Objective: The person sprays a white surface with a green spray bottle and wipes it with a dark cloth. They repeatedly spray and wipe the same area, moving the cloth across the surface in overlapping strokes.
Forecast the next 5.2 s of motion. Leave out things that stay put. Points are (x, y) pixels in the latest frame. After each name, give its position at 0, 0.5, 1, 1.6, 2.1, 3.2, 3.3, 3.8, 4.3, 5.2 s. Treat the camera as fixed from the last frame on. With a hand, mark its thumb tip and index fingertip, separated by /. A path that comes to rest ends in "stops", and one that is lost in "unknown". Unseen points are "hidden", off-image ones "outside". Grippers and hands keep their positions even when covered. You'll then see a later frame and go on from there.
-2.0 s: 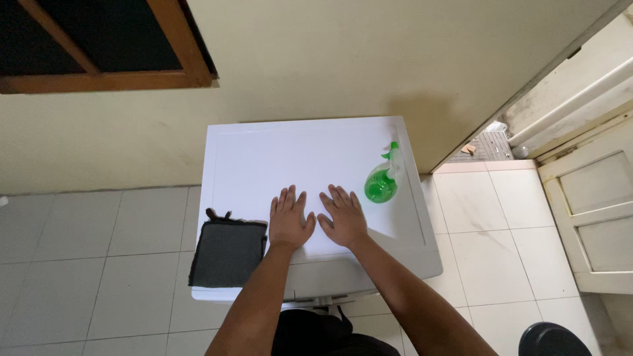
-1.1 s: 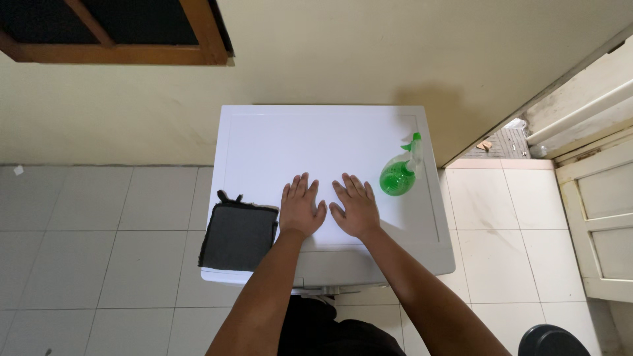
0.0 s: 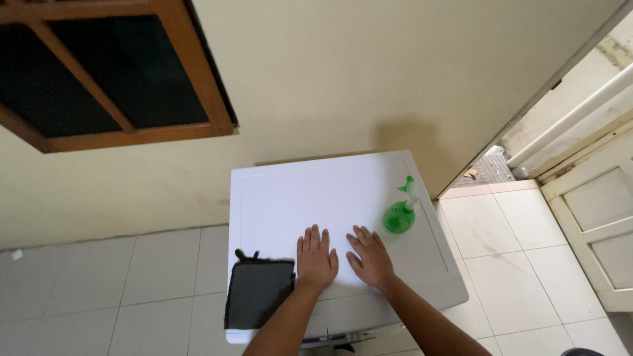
green spray bottle: (401, 214) (401, 214) (346, 243) (279, 243) (279, 246) (287, 253) (288, 253) (296, 260) (341, 233) (377, 220)
dark gray cloth: (259, 293) (259, 293) (279, 290) (279, 300) (281, 301) (281, 299) (281, 299) (281, 296) (282, 286) (301, 272)
left hand: (333, 252)/(324, 230) (299, 267)/(292, 241) (270, 280)/(260, 275) (268, 287)/(259, 281) (269, 289)/(259, 281) (270, 288)/(259, 278) (269, 287)/(259, 277) (270, 285)/(260, 276) (271, 271)/(264, 272) (282, 273)/(255, 253)
right hand: (350, 254)/(350, 236) (403, 220)/(423, 201) (336, 218)/(336, 210) (263, 216)/(263, 215) (259, 220)/(260, 217) (272, 222)/(274, 218) (276, 220)/(277, 217) (286, 229)/(284, 224) (343, 216)/(342, 205) (392, 226)/(406, 218)

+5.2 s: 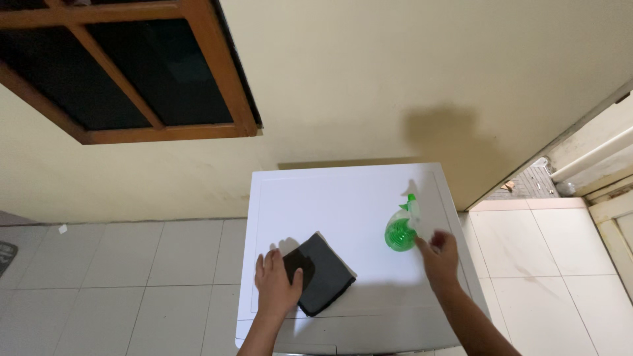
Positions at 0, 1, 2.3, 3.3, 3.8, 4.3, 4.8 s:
dark gray cloth: (318, 274) (321, 269) (326, 271) (311, 242) (304, 242) (303, 237) (287, 217)
left hand: (299, 272)/(275, 250) (304, 298)/(301, 288) (267, 252)/(251, 238) (269, 249)/(263, 233) (275, 250)/(274, 232) (272, 254)/(261, 235) (274, 256)/(257, 240)
right hand: (418, 239)/(434, 232) (354, 295)/(347, 287) (322, 274)/(326, 256) (300, 257)/(298, 240) (301, 254)/(291, 238) (294, 249)/(285, 238) (284, 229)/(268, 225)

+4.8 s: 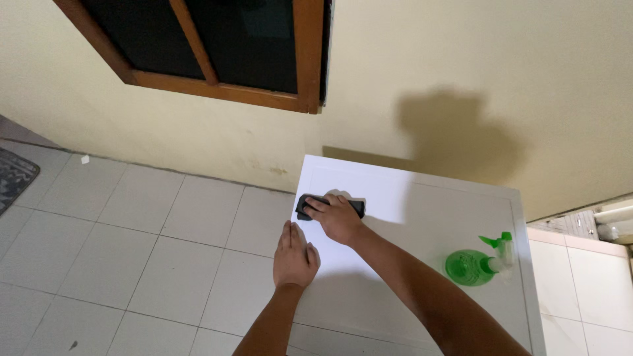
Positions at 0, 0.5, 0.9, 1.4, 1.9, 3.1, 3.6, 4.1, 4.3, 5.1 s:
dark gray cloth: (329, 207) (326, 188) (328, 177) (322, 179) (326, 173) (328, 165) (329, 165) (327, 179) (326, 185) (337, 201)
left hand: (308, 245)/(293, 224) (308, 246)/(292, 225) (307, 247)/(292, 226) (309, 248)/(293, 225) (312, 250)/(304, 225) (313, 246)/(306, 224) (313, 245)/(306, 223) (312, 244)/(304, 223) (312, 243)/(304, 222) (310, 243)/(296, 220)
right hand: (324, 219)/(307, 210) (320, 200)/(302, 195) (322, 187)/(304, 181) (316, 186)/(299, 182) (317, 181)/(303, 175) (323, 168)/(307, 162) (325, 174)/(306, 167) (322, 186)/(304, 181) (320, 194)/(302, 184) (331, 209)/(314, 200)

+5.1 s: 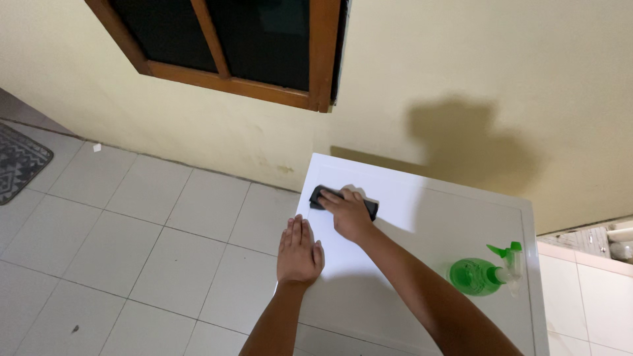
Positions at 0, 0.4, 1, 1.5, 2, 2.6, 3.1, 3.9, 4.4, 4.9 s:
dark gray cloth: (343, 203) (339, 199) (335, 183) (326, 185) (330, 174) (331, 171) stops
right hand: (337, 211)/(320, 201) (334, 210)/(315, 199) (327, 193)/(314, 178) (318, 198)/(304, 178) (322, 179)/(309, 164) (323, 177)/(311, 161) (322, 175)/(314, 169) (314, 171)/(318, 166) (314, 169)/(318, 165) (311, 174)/(314, 169)

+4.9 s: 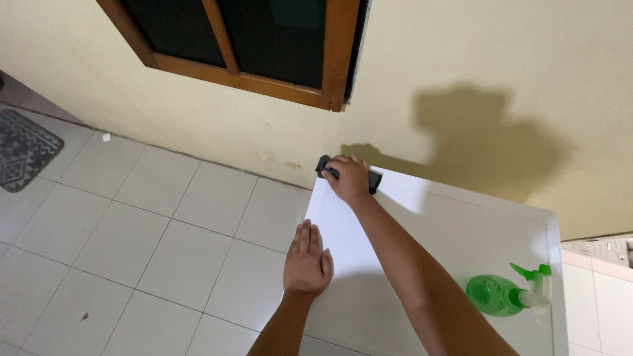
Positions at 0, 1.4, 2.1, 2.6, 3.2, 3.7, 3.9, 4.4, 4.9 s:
dark gray cloth: (348, 174) (338, 204) (354, 191) (360, 176) (354, 176) (351, 176) (344, 191) (339, 202) (340, 209)
right hand: (324, 176)/(328, 171) (312, 212)/(315, 205) (330, 196)/(333, 190) (337, 178)/(339, 174) (330, 175)/(332, 171) (330, 182)/(328, 162) (327, 200)/(320, 185) (322, 212)/(314, 201) (322, 219)/(315, 207)

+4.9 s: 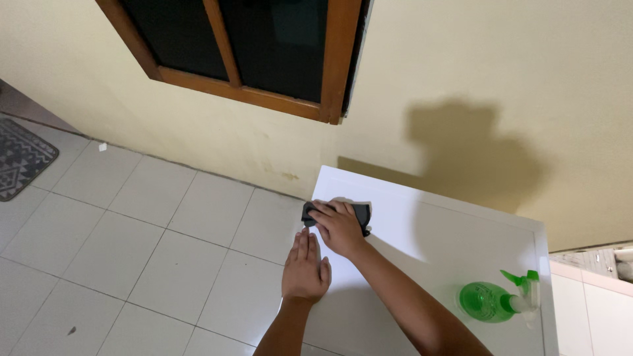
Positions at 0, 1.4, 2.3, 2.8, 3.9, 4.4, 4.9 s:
dark gray cloth: (336, 216) (353, 183) (326, 206) (336, 195) (329, 194) stops
left hand: (323, 259)/(310, 235) (323, 261)/(309, 236) (317, 262)/(305, 238) (352, 208)/(339, 185) (329, 213)/(330, 188) (331, 202)/(335, 179) (336, 206)/(333, 185)
right hand: (319, 225)/(312, 214) (335, 181)/(331, 169) (344, 216)/(353, 201) (362, 248)/(375, 227) stops

